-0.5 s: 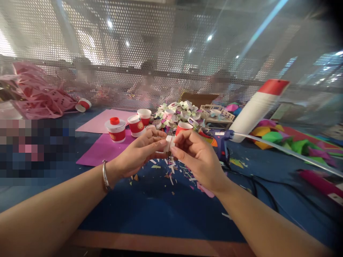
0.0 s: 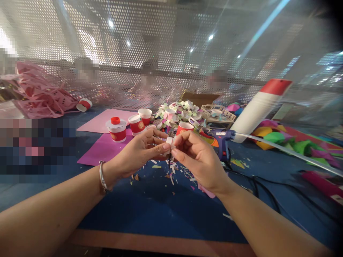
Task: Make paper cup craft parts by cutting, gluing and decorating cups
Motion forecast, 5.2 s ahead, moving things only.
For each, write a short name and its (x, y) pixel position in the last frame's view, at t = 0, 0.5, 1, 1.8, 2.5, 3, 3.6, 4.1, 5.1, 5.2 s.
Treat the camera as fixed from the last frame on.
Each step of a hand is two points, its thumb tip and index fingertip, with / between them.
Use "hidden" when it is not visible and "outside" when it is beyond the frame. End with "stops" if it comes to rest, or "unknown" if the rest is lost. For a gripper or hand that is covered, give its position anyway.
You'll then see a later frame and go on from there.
white paper cup base with black strip: (169, 145) (169, 144) (167, 148) (166, 147) (160, 140) (158, 139) (158, 146) (164, 142) (167, 141) (167, 141)
left hand: (172, 145)/(171, 138) (173, 144)/(172, 142) (174, 145)/(174, 141) (162, 141)/(168, 138) (160, 133)/(153, 131) (159, 133)/(154, 129) (163, 146)/(162, 143) (155, 132)/(162, 134) (174, 150)/(169, 132) (174, 151)/(169, 132)
right hand: (172, 149)/(175, 146) (173, 148)/(175, 146) (170, 149)/(171, 146) (168, 148)/(176, 146) (163, 155)/(167, 159) (164, 152)/(168, 159) (170, 145)/(168, 151) (175, 138)/(174, 143) (175, 143)/(175, 149) (174, 144)/(174, 151)

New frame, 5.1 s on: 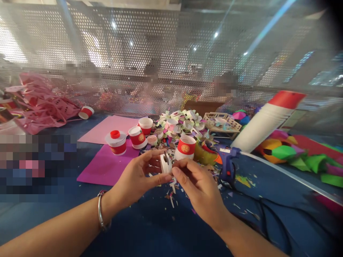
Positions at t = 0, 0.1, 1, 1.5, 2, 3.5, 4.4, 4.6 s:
white paper cup base with black strip: (166, 164) (166, 164) (164, 165) (170, 177) (171, 184) (164, 174) stops
left hand: (173, 176)/(169, 151) (173, 177)/(169, 151) (164, 176)/(173, 149) (174, 192)/(180, 158) (174, 201)/(177, 176) (171, 179)/(171, 172) (174, 180)/(173, 172) (175, 185)/(171, 174)
right hand: (175, 167)/(174, 173) (173, 169)/(173, 176) (175, 170)/(174, 168) (180, 172)/(175, 170) (178, 179)/(179, 179) (173, 178)/(176, 175) stops

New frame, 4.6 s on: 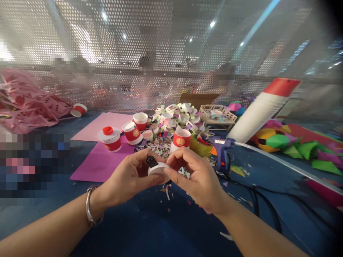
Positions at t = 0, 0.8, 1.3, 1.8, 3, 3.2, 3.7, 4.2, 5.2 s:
white paper cup base with black strip: (158, 169) (149, 154) (150, 154) (153, 157) (150, 158) (152, 159) (142, 149) (161, 171) (166, 181)
left hand: (168, 179)/(164, 168) (154, 151)/(151, 143) (155, 153)/(153, 149) (154, 154)/(151, 150) (154, 156)/(153, 153) (155, 158)/(153, 155) (145, 146)/(145, 143) (163, 163)/(160, 166) (169, 177)/(164, 177)
right hand: (165, 169)/(170, 167) (161, 167)/(167, 174) (161, 166)/(169, 174) (161, 167)/(170, 175) (158, 170)/(163, 177) (157, 171)/(164, 177) (160, 164)/(166, 172) (177, 147)/(174, 159) (229, 165)/(230, 167)

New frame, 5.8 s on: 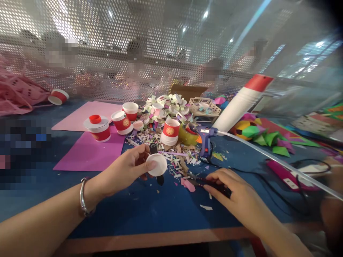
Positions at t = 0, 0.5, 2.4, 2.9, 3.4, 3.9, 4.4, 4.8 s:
white paper cup base with black strip: (156, 165) (157, 164) (147, 149) (149, 154) stops
blue hot glue gun: (206, 136) (206, 136) (201, 151) (199, 157) stops
left hand: (160, 161)/(153, 163) (161, 161)/(156, 161) (147, 141)/(149, 150) (151, 145)/(153, 152) (151, 145)/(152, 154) (152, 144)/(151, 156) (152, 144)/(150, 156) (152, 143)/(153, 154)
right hand: (206, 185)/(208, 182) (214, 173)/(216, 172) (191, 160)/(193, 169) (190, 167)/(189, 176) (190, 166)/(188, 175) (189, 165)/(187, 174) (191, 168)/(186, 170) (190, 166)/(187, 174)

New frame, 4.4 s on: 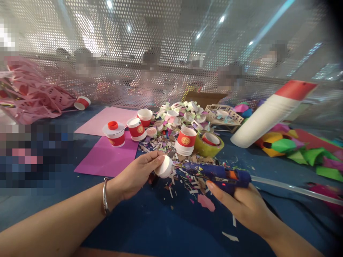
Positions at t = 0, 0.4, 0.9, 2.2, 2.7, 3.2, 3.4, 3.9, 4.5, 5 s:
white paper cup base with black strip: (165, 166) (164, 166) (164, 167) (160, 160) (160, 159) (165, 166) (165, 166) (170, 176) (173, 181) (174, 187)
blue hot glue gun: (222, 176) (222, 175) (223, 176) (243, 149) (229, 139) (235, 149) stops
left hand: (167, 155)/(165, 167) (168, 154)/(168, 165) (167, 155)/(166, 167) (162, 150)/(163, 157) (161, 150)/(162, 159) (167, 157)/(166, 168) (167, 157)/(167, 167) (174, 165)/(173, 177) (178, 169)/(176, 180) (182, 173)/(182, 185)
right hand: (210, 185)/(204, 186) (210, 183)/(206, 191) (210, 185)/(204, 188) (228, 151)/(236, 160) (232, 141)/(230, 140) (212, 208)/(205, 200) (216, 208)/(209, 203) (202, 190)/(202, 201) (185, 190)/(191, 200) (183, 195)/(190, 202)

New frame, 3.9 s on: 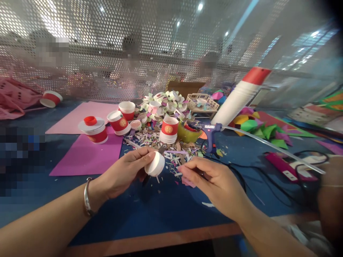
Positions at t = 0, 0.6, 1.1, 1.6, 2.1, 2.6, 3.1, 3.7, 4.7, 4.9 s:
white paper cup base with black strip: (155, 163) (157, 168) (158, 173) (158, 175) (160, 176) (161, 170) (157, 164) (153, 160) (147, 149) (149, 150)
blue hot glue gun: (211, 132) (211, 132) (211, 132) (211, 132) (211, 132) (211, 132) (211, 132) (211, 132) (200, 151) (196, 159)
left hand: (157, 152)/(158, 164) (161, 155)/(161, 166) (164, 159)/(165, 169) (162, 161)/(167, 169) (164, 162)/(167, 172) (163, 161)/(166, 166) (154, 159)/(155, 160) (151, 156)/(152, 160) (146, 149)/(147, 152) (147, 149)/(146, 153)
right hand: (183, 170)/(184, 180) (168, 173)/(174, 181) (166, 178)/(173, 183) (166, 181)/(171, 183) (169, 177)/(171, 186) (183, 165)/(185, 174) (200, 172)/(195, 172) (211, 144)/(216, 146) (189, 161)/(193, 172) (186, 168)/(182, 169)

